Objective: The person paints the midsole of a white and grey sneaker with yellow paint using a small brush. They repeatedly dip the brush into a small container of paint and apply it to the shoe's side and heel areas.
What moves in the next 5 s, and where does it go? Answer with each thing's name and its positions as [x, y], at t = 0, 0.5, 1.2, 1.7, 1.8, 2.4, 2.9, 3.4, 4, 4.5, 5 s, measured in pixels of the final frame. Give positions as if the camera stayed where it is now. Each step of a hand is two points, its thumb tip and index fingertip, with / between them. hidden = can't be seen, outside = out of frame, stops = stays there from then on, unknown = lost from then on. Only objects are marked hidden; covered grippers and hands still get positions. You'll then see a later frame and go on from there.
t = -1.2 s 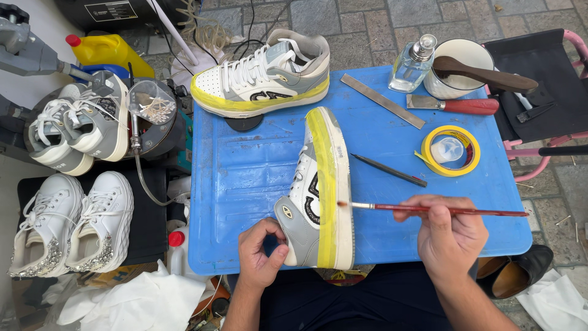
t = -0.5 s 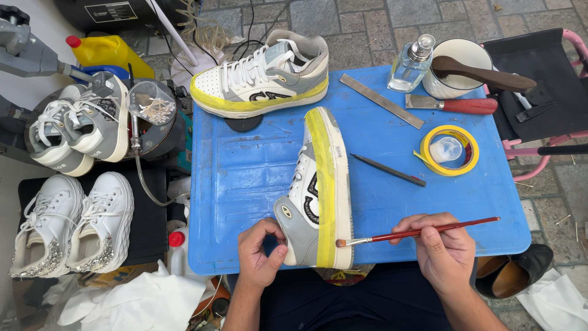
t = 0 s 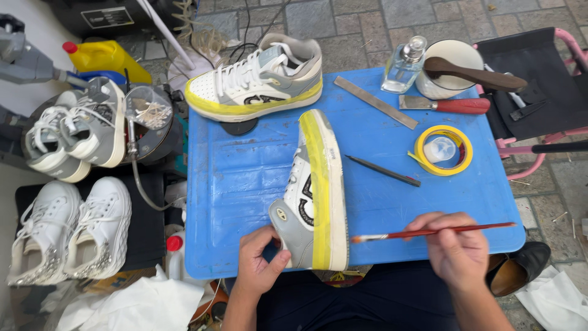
white and grey sneaker with yellow band: [313, 195] [315, 198] [283, 198] [291, 191] [291, 190] [293, 183] [294, 182] [293, 181] [294, 179] [295, 178] [298, 198]
small red-handled paintbrush: [432, 232] [513, 155] [517, 143] [440, 184] [417, 187] [413, 188] [411, 184] [413, 182] [420, 180] [535, 158] [485, 156]
left hand: [290, 251]/[288, 239] [313, 263]/[307, 247] [314, 261]/[300, 241] [325, 245]/[306, 227] [326, 243]/[309, 229] [331, 237]/[312, 226] [334, 237]/[316, 227] [333, 236]/[315, 225] [332, 234]/[314, 224] [347, 237]/[322, 223] [350, 246]/[334, 236]
right hand: [451, 230]/[439, 224] [495, 148]/[497, 151] [512, 133]/[506, 139] [467, 175]/[450, 180] [440, 181]/[425, 183] [431, 187]/[420, 184] [430, 178]/[420, 176] [431, 176]/[420, 176] [440, 174]/[427, 174] [543, 153]/[528, 158] [467, 152]/[479, 151]

